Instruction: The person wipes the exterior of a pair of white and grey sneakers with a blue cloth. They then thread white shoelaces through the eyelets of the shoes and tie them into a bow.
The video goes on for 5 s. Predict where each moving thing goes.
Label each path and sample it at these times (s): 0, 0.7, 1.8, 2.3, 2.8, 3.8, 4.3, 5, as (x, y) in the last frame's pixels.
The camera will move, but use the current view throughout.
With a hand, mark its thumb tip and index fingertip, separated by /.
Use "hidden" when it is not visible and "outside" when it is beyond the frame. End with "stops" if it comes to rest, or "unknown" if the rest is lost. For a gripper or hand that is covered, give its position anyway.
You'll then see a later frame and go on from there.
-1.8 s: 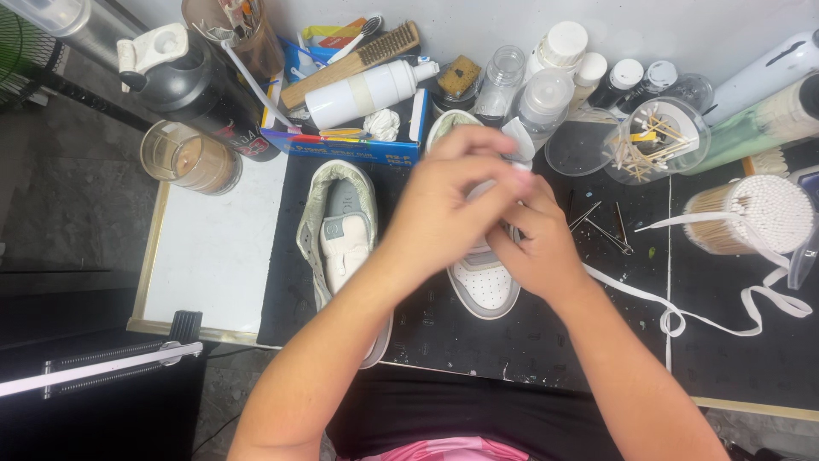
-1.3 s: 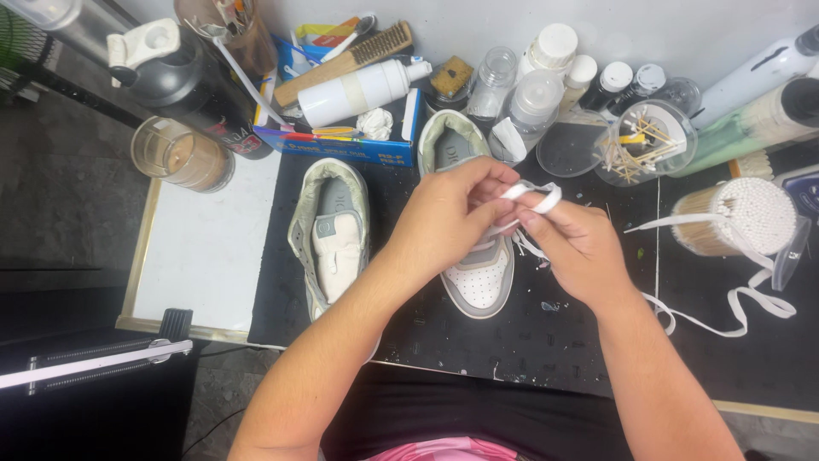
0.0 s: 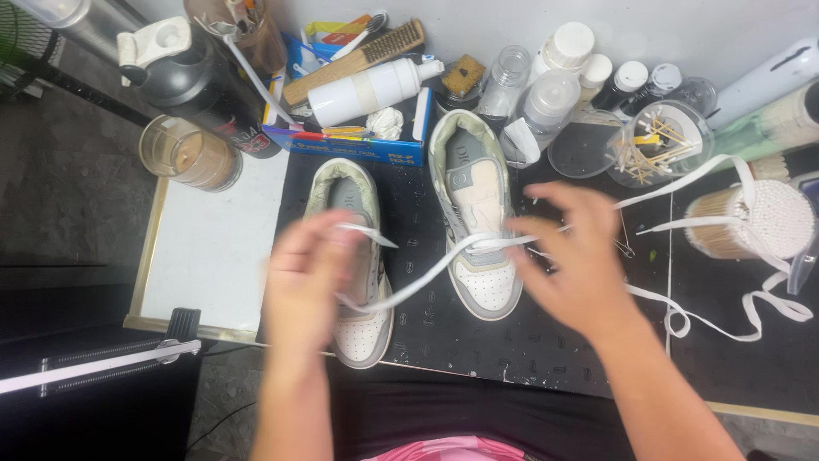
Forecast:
white shoelace: (476, 243) (463, 251) (461, 257) (527, 228) (532, 229) (496, 234) stops
left hand: (345, 239)/(344, 221) (451, 247)/(439, 243) (455, 246)/(459, 223) (424, 241)/(458, 221) (449, 256)/(463, 232) (459, 255)/(459, 238) (459, 242)/(456, 227) (506, 189)/(487, 173)
right hand: (517, 257)/(517, 233) (483, 246)/(474, 236) (476, 241)/(478, 233) (774, 158)/(767, 154) (800, 159)/(805, 149) (520, 221)/(523, 210) (527, 210)/(544, 207) (522, 211)/(541, 217)

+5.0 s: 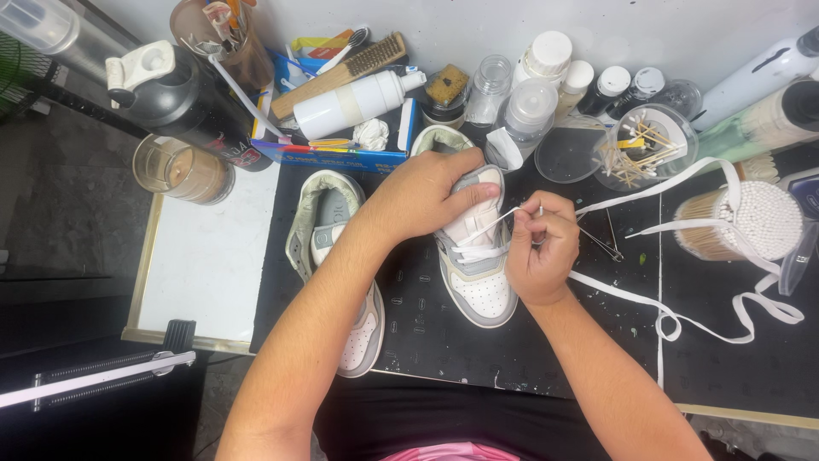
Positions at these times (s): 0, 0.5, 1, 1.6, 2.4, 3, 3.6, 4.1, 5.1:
white shoelace: (489, 237) (489, 248) (491, 250) (503, 251) (487, 300) (516, 239) (493, 267) (497, 269) (487, 244)
left hand: (499, 192)/(481, 176) (447, 207)/(454, 196) (321, 240)/(321, 166) (559, 307)/(555, 277) (500, 351)/(495, 338) (492, 246)/(494, 225) (476, 201)/(477, 174) (487, 243)/(486, 230) (431, 164)/(430, 164)
right hand: (518, 214)/(536, 219) (567, 215)/(573, 200) (580, 231)/(574, 214) (641, 249)/(621, 201) (678, 158)/(688, 115) (525, 239)/(524, 229) (519, 234)/(526, 228) (510, 240)/(522, 240) (519, 240)/(515, 225)

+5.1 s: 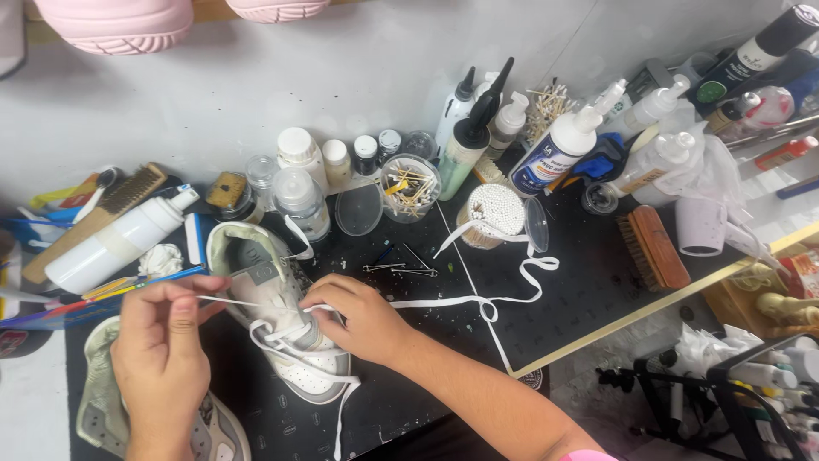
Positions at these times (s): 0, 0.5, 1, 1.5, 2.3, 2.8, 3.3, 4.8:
white and grey sneaker: (278, 314) (263, 324) (263, 324) (262, 327) (262, 327) (265, 326) (260, 327) (264, 321)
white shoelace: (284, 336) (256, 338) (286, 345) (281, 345) (272, 350) (275, 344) (258, 344) (281, 337)
left hand: (187, 293)/(190, 292) outside (259, 340)/(250, 320) (232, 293)/(224, 289) (223, 269)/(215, 270) (198, 245)/(198, 252) (162, 227)/(149, 230) (258, 294)/(248, 273)
right hand: (318, 316)/(307, 305) (325, 307)/(317, 295) (326, 314)/(322, 306) (322, 317)/(314, 306) (312, 335)/(298, 332) (300, 333)/(301, 325) (285, 368)/(292, 317) (300, 401)/(298, 334)

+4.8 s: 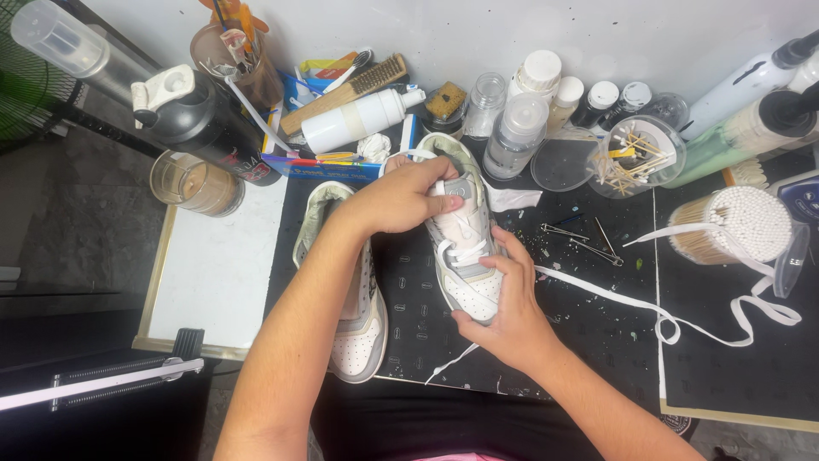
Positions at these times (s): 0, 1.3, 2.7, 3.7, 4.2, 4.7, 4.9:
white shoelace: (463, 251) (468, 242) (462, 270) (469, 256) (496, 239) (494, 239) (473, 242)
left hand: (462, 204)/(455, 180) (355, 230)/(345, 237) (436, 246)/(419, 247) (447, 249)/(453, 230) (426, 253)/(424, 243) (449, 248)/(446, 237) (436, 239)/(435, 226)
right hand: (458, 315)/(485, 257) (593, 210)/(599, 198) (455, 243)/(454, 236) (489, 226)/(496, 225) (767, 196)/(771, 194) (650, 225)/(651, 215) (502, 254)/(508, 237)

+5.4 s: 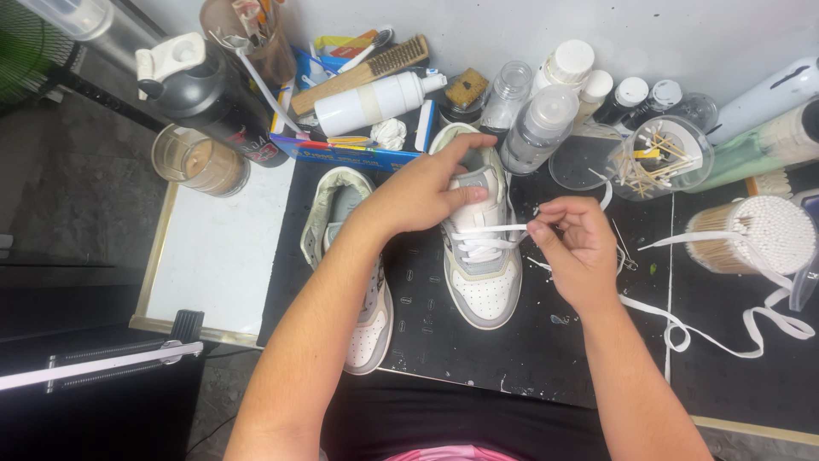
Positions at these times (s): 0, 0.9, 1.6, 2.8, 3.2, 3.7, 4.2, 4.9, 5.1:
white shoelace: (493, 236) (501, 233) (478, 238) (505, 251) (495, 252) (478, 241) (480, 228) stops
left hand: (487, 196)/(496, 138) (487, 240)/(507, 202) (327, 213)/(328, 206) (586, 307)/(596, 247) (608, 349)/(610, 328) (545, 293)/(539, 251) (451, 258)/(444, 244) stops
right hand: (532, 230)/(545, 211) (539, 235)/(566, 221) (620, 284)/(608, 271) (607, 293)/(616, 278) (671, 281)/(695, 262) (567, 262)/(584, 231) (524, 232)/(530, 221) stops

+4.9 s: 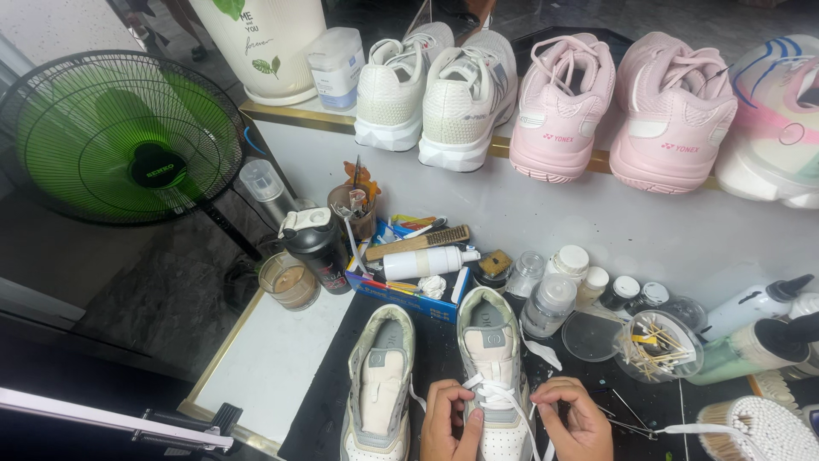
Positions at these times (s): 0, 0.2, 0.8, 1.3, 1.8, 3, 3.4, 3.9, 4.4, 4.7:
white shoelace: (496, 391) (497, 391) (498, 392) (498, 392) (498, 392) (499, 390) (500, 391) (535, 415) stops
left hand: (476, 414)/(469, 399) (477, 413)/(469, 398) (478, 413)/(470, 398) (478, 415)/(471, 399) (478, 415)/(471, 399) (478, 412)/(470, 397) (478, 412)/(470, 397) (531, 425)/(524, 399) (525, 423)/(521, 410) (522, 421)/(519, 410)
right hand: (543, 406)/(544, 398) (545, 405)/(546, 397) (543, 405)/(545, 396) (537, 405)/(539, 396) (533, 407)/(534, 397) (533, 409)/(529, 400) (543, 407)/(539, 397) (539, 420)/(536, 407) stops

